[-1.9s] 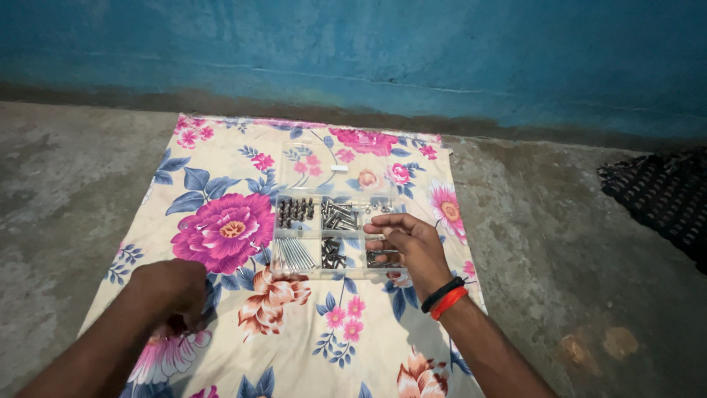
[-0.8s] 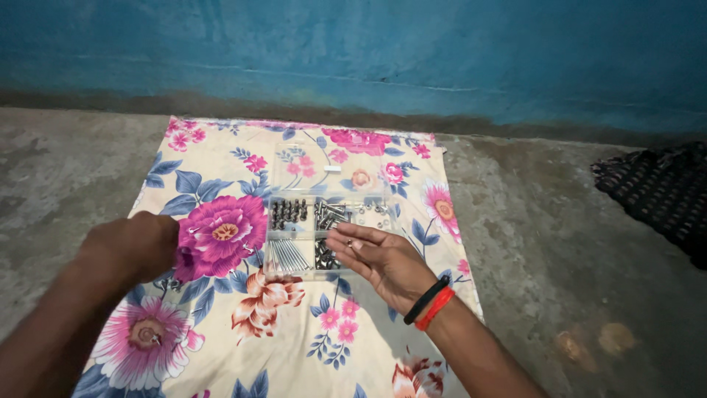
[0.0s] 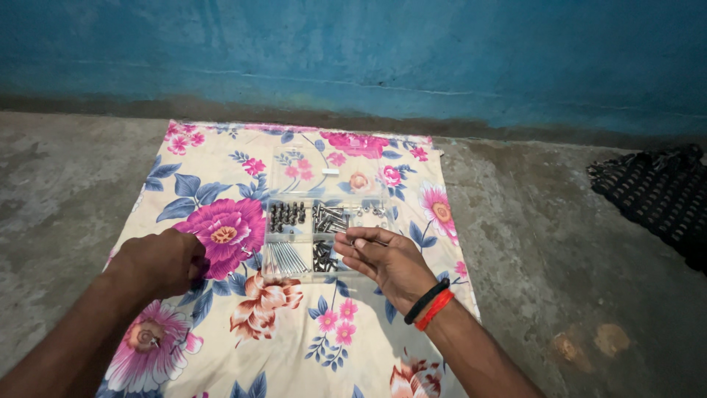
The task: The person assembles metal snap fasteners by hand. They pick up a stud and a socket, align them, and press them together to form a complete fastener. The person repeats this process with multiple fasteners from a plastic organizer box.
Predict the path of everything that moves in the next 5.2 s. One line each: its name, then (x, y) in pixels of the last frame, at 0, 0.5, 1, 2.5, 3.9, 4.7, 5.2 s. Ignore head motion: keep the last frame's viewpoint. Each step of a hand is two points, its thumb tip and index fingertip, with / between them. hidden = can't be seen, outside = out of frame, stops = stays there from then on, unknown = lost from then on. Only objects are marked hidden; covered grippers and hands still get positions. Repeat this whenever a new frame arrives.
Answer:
small silver nut: (352, 242) (351, 244) (323, 264) (347, 238) (396, 220) hidden hidden
small silver screw: hidden (237, 250) (315, 262) (173, 285) hidden hidden hidden
left hand: (196, 272)/(196, 266) (238, 252)/(225, 248) (312, 259)/(312, 249) (159, 286)/(155, 277) (281, 285)/(291, 237) (276, 280)/(282, 235) (275, 276)/(269, 221)
right hand: (359, 242)/(346, 234) (359, 243)/(347, 236) (333, 265)/(314, 255) (359, 242)/(350, 235) (403, 224)/(395, 216) (410, 248)/(408, 230) (413, 274)/(407, 247)

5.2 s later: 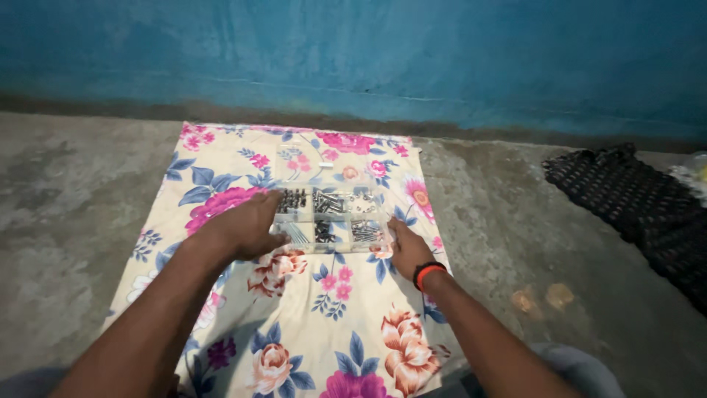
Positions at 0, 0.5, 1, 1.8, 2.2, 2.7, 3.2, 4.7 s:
small silver screw: (180, 296) (180, 296) (180, 296) (180, 296) hidden hidden hidden (231, 244)
left hand: (283, 239)/(277, 196) (205, 236)/(200, 220) (215, 251)/(207, 234) (204, 244)/(201, 236) (178, 291)/(169, 296) (193, 296)/(184, 300) (189, 300)/(185, 293) (225, 243)/(231, 233)
right hand: (397, 244)/(392, 222) (394, 235)/(394, 212) (349, 228)/(340, 200) (223, 289)/(224, 245) (223, 285)/(223, 258) (217, 284)/(207, 273) (223, 265)/(217, 257) (240, 259)/(237, 250)

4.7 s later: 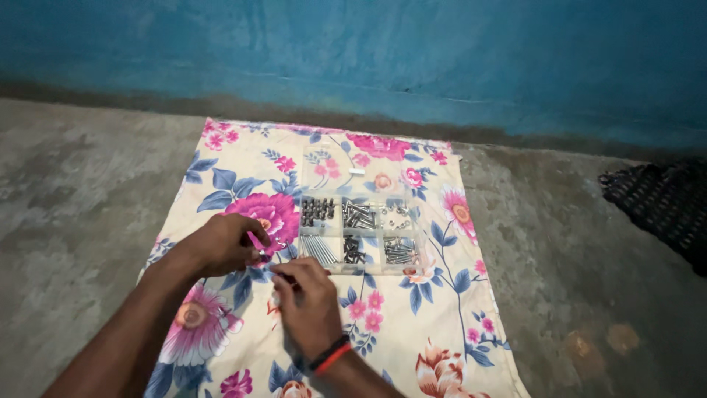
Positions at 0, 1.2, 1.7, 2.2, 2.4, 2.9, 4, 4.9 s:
small silver screw: (263, 255) (379, 239) (382, 251) (385, 241) (389, 242) (384, 243) stops
left hand: (257, 254)/(264, 243) (382, 242)/(377, 237) (384, 253)/(375, 252) (383, 248)/(389, 233) (385, 247)/(389, 235) (385, 245)/(384, 232) (380, 240)/(376, 234) (376, 245)/(378, 237)
right hand: (276, 277)/(273, 267) (393, 246)/(390, 240) (394, 248)/(388, 242) (400, 243)/(394, 239) stops

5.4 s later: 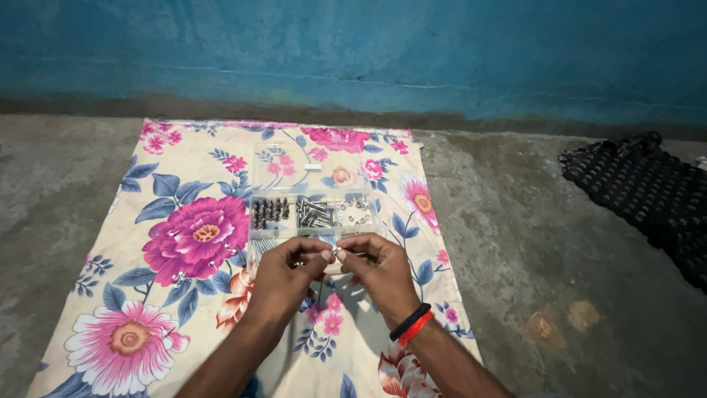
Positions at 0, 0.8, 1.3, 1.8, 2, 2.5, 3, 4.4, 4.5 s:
left hand: (329, 257)/(330, 253) (328, 257)/(325, 255) (328, 257)/(330, 256) (321, 256)/(319, 256) (323, 256)/(322, 254) (327, 254)/(329, 254) (326, 259)/(328, 257) (337, 302)/(335, 322) (340, 321)/(325, 340)
right hand: (340, 254)/(339, 247) (336, 258)/(334, 252) (339, 258)/(336, 251) (335, 258)/(332, 251) (332, 258)/(332, 253) (336, 255)/(331, 248) (339, 254)/(336, 249) (345, 295)/(339, 295) (347, 310)/(339, 313)

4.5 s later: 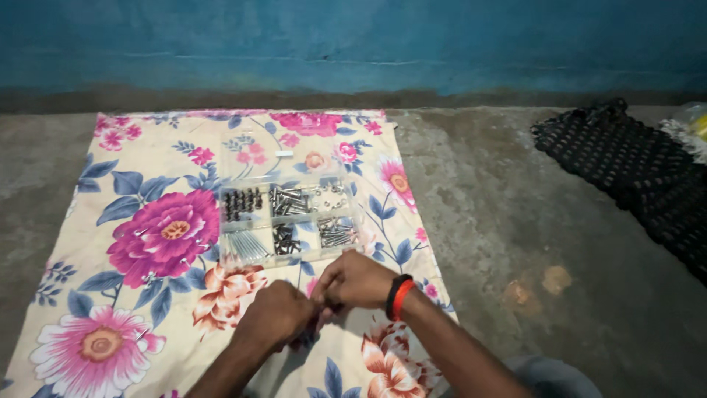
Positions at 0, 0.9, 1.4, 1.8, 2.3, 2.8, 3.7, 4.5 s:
small silver nut: hidden (312, 260) (311, 255) (309, 250) (308, 241) stops
small silver screw: hidden (308, 260) (306, 256) (305, 252) (302, 239) (305, 244) stops
left hand: (321, 310)/(306, 330) (308, 263)/(311, 272) (305, 259)/(301, 262) (301, 256)/(303, 255) (301, 241)/(303, 236) (302, 246)/(300, 249) (289, 246)/(294, 252) (300, 247)/(299, 253)
right hand: (327, 298)/(319, 301) (317, 266)/(314, 261) (315, 258)/(308, 251) (317, 252)/(311, 247) (322, 243)/(314, 241) (323, 244)/(318, 240) (320, 245)/(316, 240) (324, 242)/(319, 235)

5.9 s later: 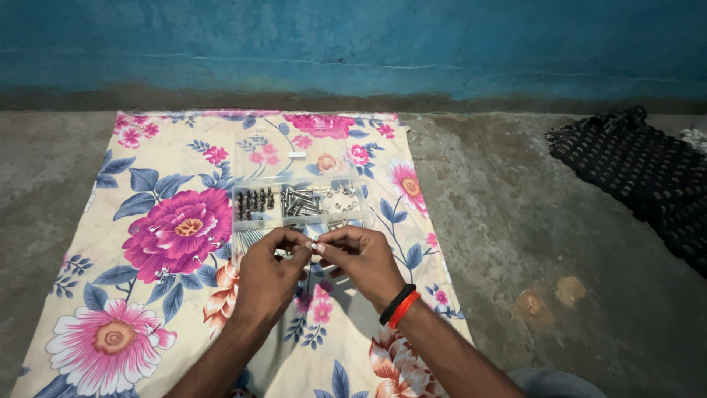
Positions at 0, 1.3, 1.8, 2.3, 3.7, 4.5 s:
small silver nut: (315, 245) (320, 235) (325, 231) (322, 244) (361, 219) (342, 222)
small silver screw: (310, 244) (315, 238) (320, 233) (317, 244) hidden hidden
left hand: (307, 249)/(308, 247) (310, 242)/(312, 243) (319, 238)/(314, 239) (314, 248)/(312, 247) (313, 291)/(315, 248) (149, 251)/(150, 235)
right hand: (322, 248)/(317, 243) (328, 238)/(324, 236) (328, 238)/(322, 236) (327, 244)/(322, 243) (361, 220)/(364, 215) (348, 216)/(342, 222)

